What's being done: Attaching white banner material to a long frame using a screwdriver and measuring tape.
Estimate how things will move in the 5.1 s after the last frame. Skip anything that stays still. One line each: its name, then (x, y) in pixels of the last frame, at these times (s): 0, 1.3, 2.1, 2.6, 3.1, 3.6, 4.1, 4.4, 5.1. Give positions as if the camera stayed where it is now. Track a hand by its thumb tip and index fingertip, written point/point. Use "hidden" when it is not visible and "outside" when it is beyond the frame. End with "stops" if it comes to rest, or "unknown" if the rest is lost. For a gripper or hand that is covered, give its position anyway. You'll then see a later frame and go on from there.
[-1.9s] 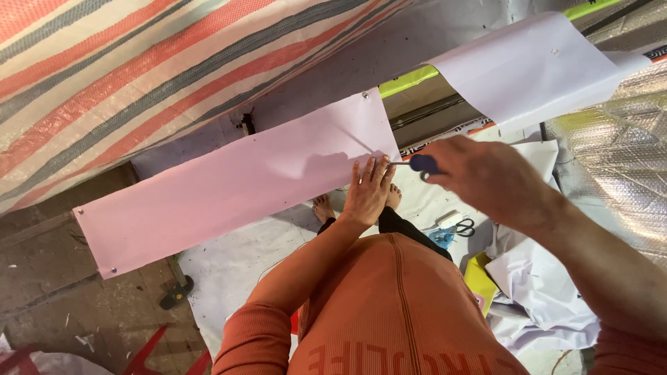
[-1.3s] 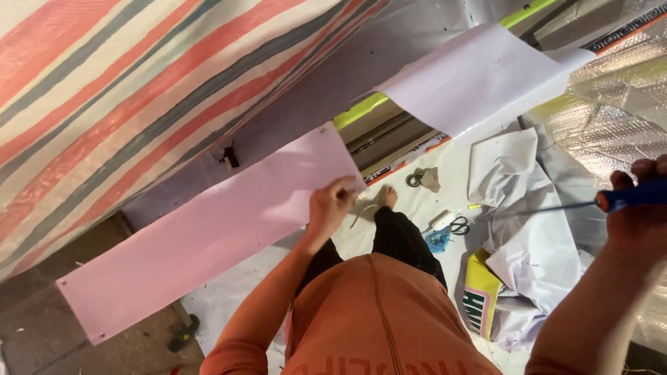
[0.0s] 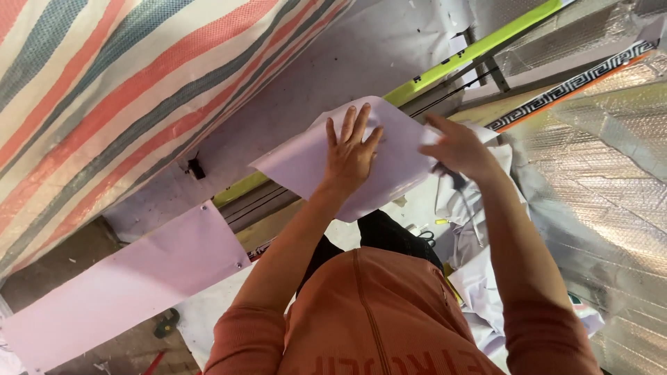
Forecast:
blue and orange screwdriver: (456, 180) (422, 171) (508, 204) (642, 147) (553, 93) (481, 50) (473, 56) stops
white banner strip: (370, 161) (333, 173) (335, 209) (395, 180) (418, 229) (386, 165) (383, 170) stops
left hand: (371, 155)/(378, 132) (366, 162)/(365, 159) (305, 188)/(284, 185) (227, 173)/(225, 170) (228, 244)/(229, 239) (230, 200)/(215, 197) (234, 211)/(225, 207) stops
right hand: (418, 148)/(424, 116) (368, 150)/(375, 144) (460, 183)/(471, 189) (588, 116)/(600, 106) (566, 105)/(578, 104) (459, 67)/(475, 63) (452, 72)/(465, 66) stops

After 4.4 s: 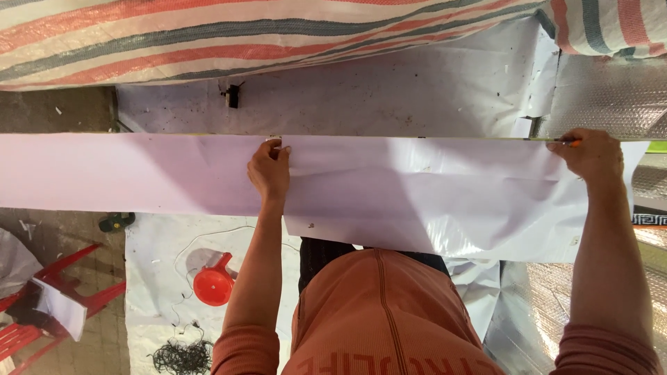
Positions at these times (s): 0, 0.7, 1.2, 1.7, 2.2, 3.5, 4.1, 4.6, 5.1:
blue and orange screwdriver: (573, 143) (572, 141) (456, 148) (344, 154) (340, 152) (340, 155) (298, 127) (339, 151) (344, 148)
white banner strip: (453, 195) (452, 195) (446, 190) (430, 178) (411, 181) (408, 180) (407, 183) (405, 185) (399, 178)
left hand: (285, 150)/(281, 143) (283, 149)/(277, 145) (284, 147)/(276, 141) (284, 148)/(275, 141) (293, 229)/(291, 220) (282, 233)/(282, 224) (286, 234)/(279, 232) (286, 236)/(279, 232) (271, 174)/(271, 147)
right hand: (548, 145)/(561, 142) (546, 144)/(559, 145) (448, 142)/(451, 141) (290, 142)/(299, 134) (285, 136)/(294, 131) stops

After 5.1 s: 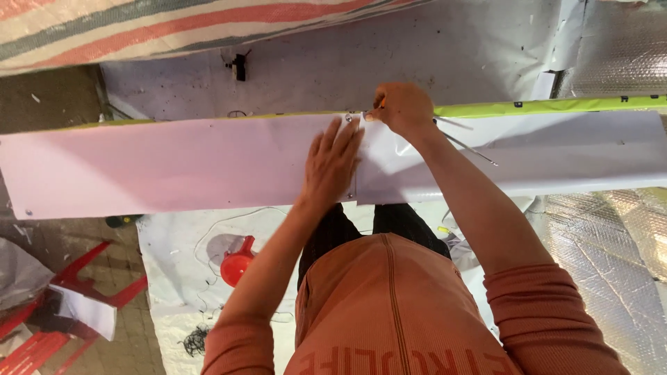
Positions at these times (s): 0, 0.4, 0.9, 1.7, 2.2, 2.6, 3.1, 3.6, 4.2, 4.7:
blue and orange screwdriver: (438, 127) (482, 147) outside outside outside outside outside outside outside outside
white banner strip: (516, 156) (523, 152) (526, 157) (568, 158) (552, 168) (539, 150) (547, 154) (542, 155) (542, 153) (531, 156)
left hand: (356, 161)/(362, 132) (356, 154)/(363, 119) (360, 151)/(358, 122) (364, 156)/(355, 127) (366, 158)/(354, 128) (367, 157)/(356, 126) (367, 158)/(355, 125) (368, 159)/(356, 126) (366, 159)/(355, 125) (375, 154)/(358, 126)
right hand: (371, 116)/(376, 107) (424, 100)/(429, 91) outside outside outside outside outside outside outside outside

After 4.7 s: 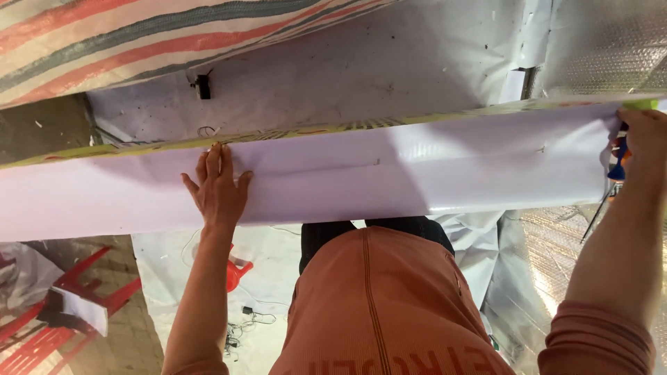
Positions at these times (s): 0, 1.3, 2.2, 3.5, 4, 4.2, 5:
blue and orange screwdriver: (616, 173) (416, 152) (421, 168) (303, 163) (302, 162) (332, 178) (611, 179)
white banner strip: (417, 170) (407, 176) (378, 176) (368, 179) (381, 177) (397, 179) (415, 177)
left hand: (247, 174)/(224, 148) (247, 172)/(230, 146) (235, 153)/(228, 138) (228, 147)/(224, 134) (230, 156)/(230, 145) (233, 153)/(231, 145) (228, 157)/(226, 147)
right hand: (622, 109)/(622, 117) (357, 136)/(361, 134) (362, 132)/(368, 125) (247, 143)/(255, 138) (247, 146)/(255, 138) (282, 139)/(289, 132) (592, 157)/(600, 137)

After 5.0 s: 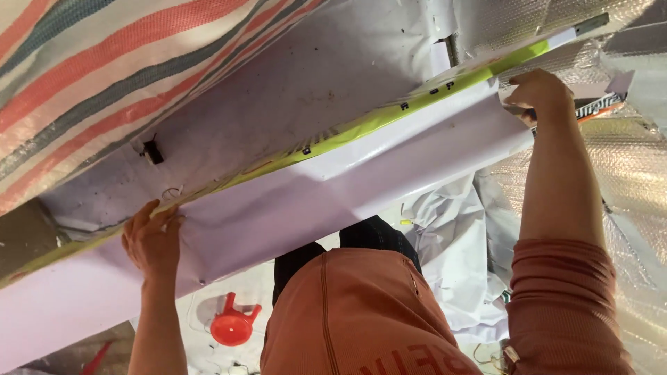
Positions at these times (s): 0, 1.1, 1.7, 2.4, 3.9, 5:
blue and orange screwdriver: (530, 117) (534, 115) (530, 119) (531, 117) (534, 111) (577, 106)
left hand: (177, 218)/(172, 208) (176, 220)/(171, 209) (174, 220)/(170, 210) (177, 221)/(171, 209) (175, 220)/(167, 207) (296, 237)/(295, 228)
right hand: (507, 103)/(509, 82) (523, 75)/(530, 70) (516, 69)/(514, 74) (525, 73)/(513, 77) (510, 63)/(520, 39) (543, 53)/(555, 30)

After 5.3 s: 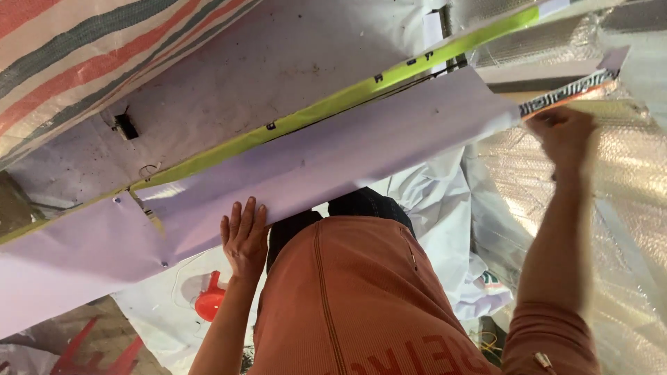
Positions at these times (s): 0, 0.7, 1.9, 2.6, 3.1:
blue and orange screwdriver: (555, 175) (555, 181) hidden outside outside
white banner strip: (339, 158) (324, 168) (341, 176) (376, 231) (388, 239)
left hand: (266, 219)/(263, 209) (266, 220)/(263, 208) (442, 182)/(443, 146) (553, 147)/(542, 147) (585, 176)/(542, 186)
right hand: (527, 120)/(536, 121) (495, 122)/(504, 120) (586, 101)/(586, 114) (633, 135)/(649, 117) outside

